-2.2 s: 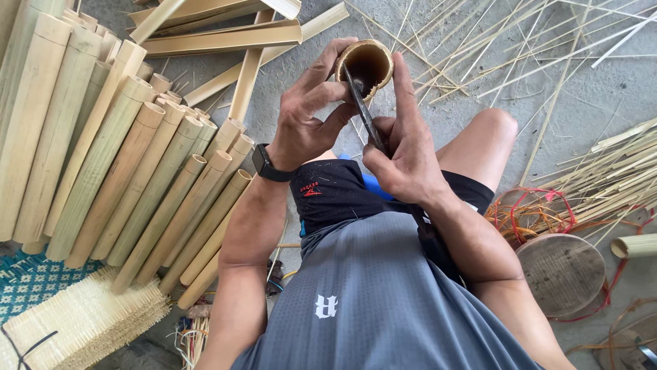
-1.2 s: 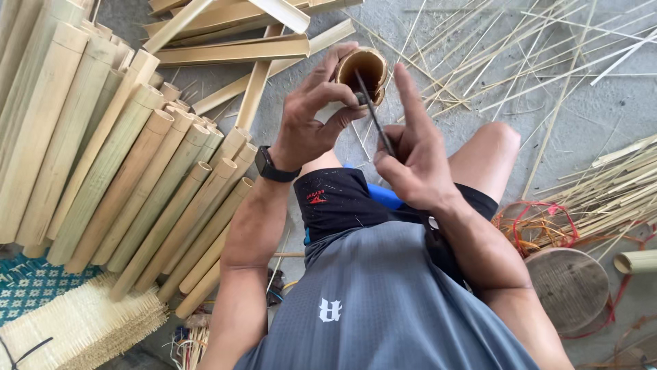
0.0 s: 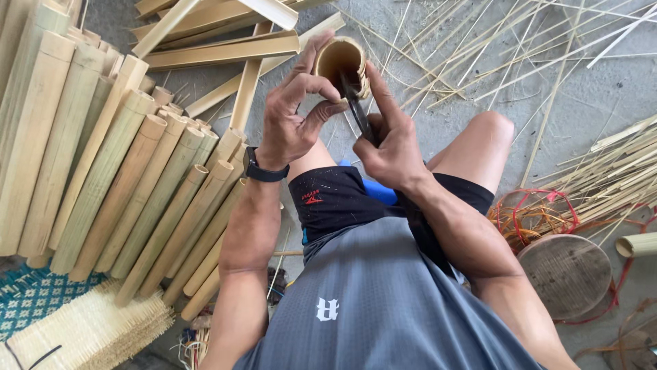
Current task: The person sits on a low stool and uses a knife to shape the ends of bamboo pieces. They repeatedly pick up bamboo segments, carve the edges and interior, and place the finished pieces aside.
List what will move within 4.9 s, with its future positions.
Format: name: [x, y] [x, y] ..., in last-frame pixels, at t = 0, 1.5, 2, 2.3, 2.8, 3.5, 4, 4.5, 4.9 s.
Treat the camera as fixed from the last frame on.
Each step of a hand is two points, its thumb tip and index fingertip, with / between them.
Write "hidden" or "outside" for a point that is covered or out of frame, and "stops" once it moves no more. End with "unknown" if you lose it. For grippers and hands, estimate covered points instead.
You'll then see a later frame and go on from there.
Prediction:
long dark knife: [382, 159] [389, 165] [382, 161] [385, 169] [387, 170] [444, 115] [393, 114] [426, 160] [433, 160]
hollow bamboo tube: [342, 68] [342, 71] [326, 67] [322, 68] [326, 62] [304, 135] [300, 142] [347, 156] [362, 140]
long split bamboo strip: hidden hidden hidden [374, 98] [392, 122] [493, 39] [243, 97] stops
left hand: [348, 107]/[336, 94] [355, 106]/[332, 92] [335, 95]/[313, 89] [328, 95]/[308, 90] [331, 91]/[312, 84] [328, 187]/[307, 180] [328, 189]/[305, 181] [394, 219]/[384, 214] [403, 203]/[397, 193]
right hand: [371, 145]/[380, 66] [358, 122]/[358, 77] [352, 120]/[353, 87] [348, 116]/[348, 102] [347, 117]/[350, 103] [437, 23]/[444, 46] [355, 62]/[338, 35] [405, 131]/[388, 107] [419, 137]/[396, 113]

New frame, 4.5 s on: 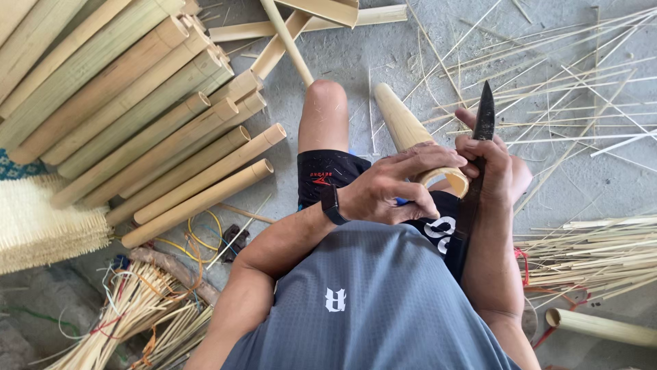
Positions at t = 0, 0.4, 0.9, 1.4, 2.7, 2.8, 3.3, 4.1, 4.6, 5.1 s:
long dark knife: [474, 175] [481, 178] [525, 213] hidden [523, 188] [514, 192] [445, 152] [452, 134] [429, 152] [441, 138]
hollow bamboo tube: [416, 139] [427, 129] [462, 163] [452, 153] [447, 38] [443, 30] [448, 41] [441, 27] [439, 36] [444, 35]
long split bamboo strip: [285, 39] [285, 39] [285, 39] [279, 21] hidden hidden hidden hidden hidden hidden
left hand: [433, 218]/[430, 211] [449, 207]/[454, 195] [326, 57]/[317, 50] [320, 80]/[314, 73] [461, 65]/[464, 20] [451, 46]/[448, 15] [436, 88]/[442, 66] [434, 79]/[430, 62] [435, 66]/[431, 50] [437, 78]/[438, 59]
right hand: [472, 139]/[459, 108] [482, 150]/[463, 117] [528, 184]/[497, 175] [523, 160]/[495, 162] [545, 143]/[507, 103] [537, 139]/[513, 91] [428, 132]/[465, 64] [431, 118]/[468, 32] [423, 102]/[435, 52] [436, 131]/[470, 54]

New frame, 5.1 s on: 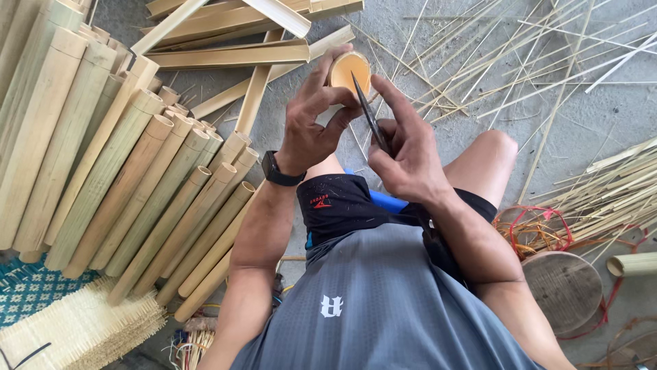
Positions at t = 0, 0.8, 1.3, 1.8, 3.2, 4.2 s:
hollow bamboo tube: [350, 78] [351, 84] [339, 79] [345, 90] [338, 89] [332, 85]
left hand: [362, 112]/[354, 99] [362, 114]/[352, 107] [351, 110]/[341, 99] [357, 121]/[349, 110] [352, 120]/[346, 109] [353, 111]/[333, 101]
right hand: [381, 155]/[381, 82] [375, 160]/[378, 81] [369, 146]/[373, 86] [373, 162]/[385, 82] [372, 162]/[389, 82] [353, 122]/[358, 103]

